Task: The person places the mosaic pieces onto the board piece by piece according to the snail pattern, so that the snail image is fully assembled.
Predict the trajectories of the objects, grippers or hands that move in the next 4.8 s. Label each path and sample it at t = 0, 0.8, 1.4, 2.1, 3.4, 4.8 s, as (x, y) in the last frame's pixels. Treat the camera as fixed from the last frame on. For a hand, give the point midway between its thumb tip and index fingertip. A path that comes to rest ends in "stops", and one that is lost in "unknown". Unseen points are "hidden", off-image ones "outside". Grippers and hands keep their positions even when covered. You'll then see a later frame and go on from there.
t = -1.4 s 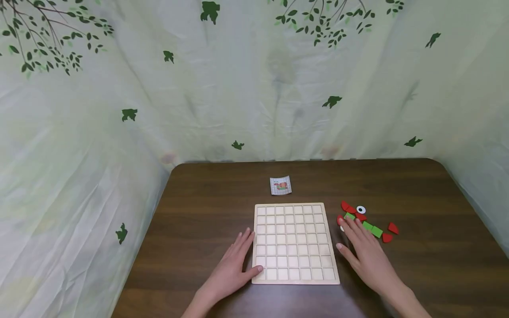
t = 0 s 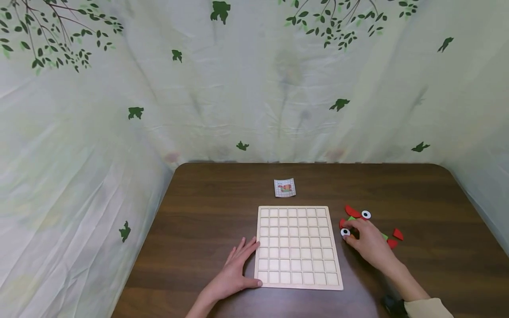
round white eye piece: (345, 232) (321, 229) (283, 223) (274, 219) stops
right hand: (335, 231) (312, 228) (277, 223) (266, 218) (289, 219) (354, 212)

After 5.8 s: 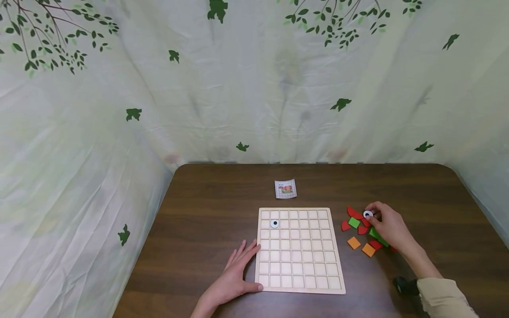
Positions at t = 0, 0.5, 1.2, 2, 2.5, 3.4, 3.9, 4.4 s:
round white eye piece: (368, 215) (363, 213) (329, 219) (292, 227) (284, 223) stops
right hand: (358, 216) (352, 213) (321, 218) (285, 226) (276, 220) (286, 222) (313, 220) (335, 223)

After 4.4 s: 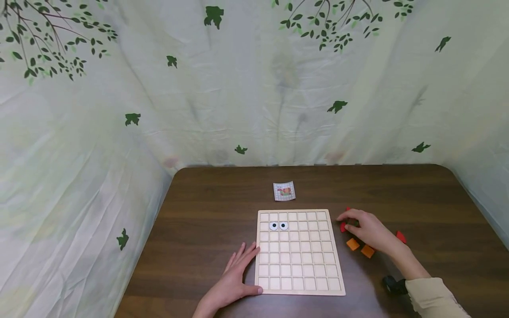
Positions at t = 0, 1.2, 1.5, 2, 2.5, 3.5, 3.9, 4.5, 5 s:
red quarter-circle piece: (343, 227) (335, 224) (318, 226) (296, 228) (277, 233) (274, 237) stops
right hand: (333, 224) (327, 224) (310, 226) (289, 229) (271, 233) (267, 235) (276, 238) (310, 230) (340, 226)

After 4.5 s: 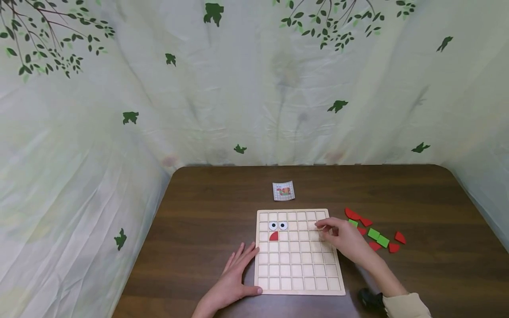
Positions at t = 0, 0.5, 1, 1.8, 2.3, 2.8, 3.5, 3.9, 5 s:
green square piece: (353, 223) (353, 223) (352, 224) (338, 222) (313, 225) (294, 235) (284, 247) stops
right hand: (310, 231) (340, 226) (342, 225) (330, 222) (306, 226) (285, 234) (275, 245) (278, 247) (344, 221)

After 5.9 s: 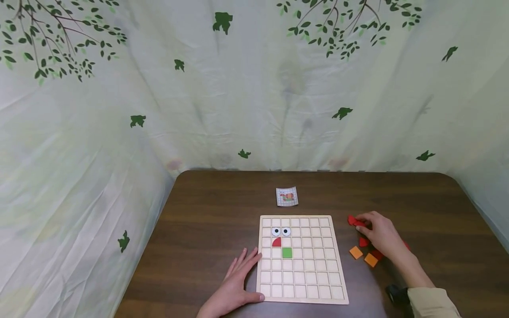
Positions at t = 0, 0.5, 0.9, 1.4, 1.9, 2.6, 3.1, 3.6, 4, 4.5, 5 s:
red quarter-circle piece: (360, 223) (361, 228) (361, 231) (354, 228) (335, 231) (316, 234) (307, 236) (294, 238) (288, 240) stops
right hand: (348, 225) (350, 231) (348, 234) (342, 229) (325, 233) (304, 233) (296, 235) (284, 237) (279, 239) stops

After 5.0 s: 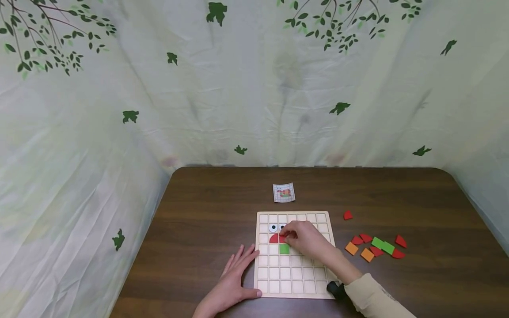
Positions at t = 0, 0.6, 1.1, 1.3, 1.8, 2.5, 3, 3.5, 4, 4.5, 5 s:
red quarter-circle piece: (348, 216) (348, 216) (348, 216) (348, 216) (347, 215) (347, 219) (342, 220) (324, 233) (315, 234) stops
right hand: (275, 238) (293, 245) (322, 230) (329, 224) (338, 214) (336, 221) (331, 222) (313, 234) (306, 235) stops

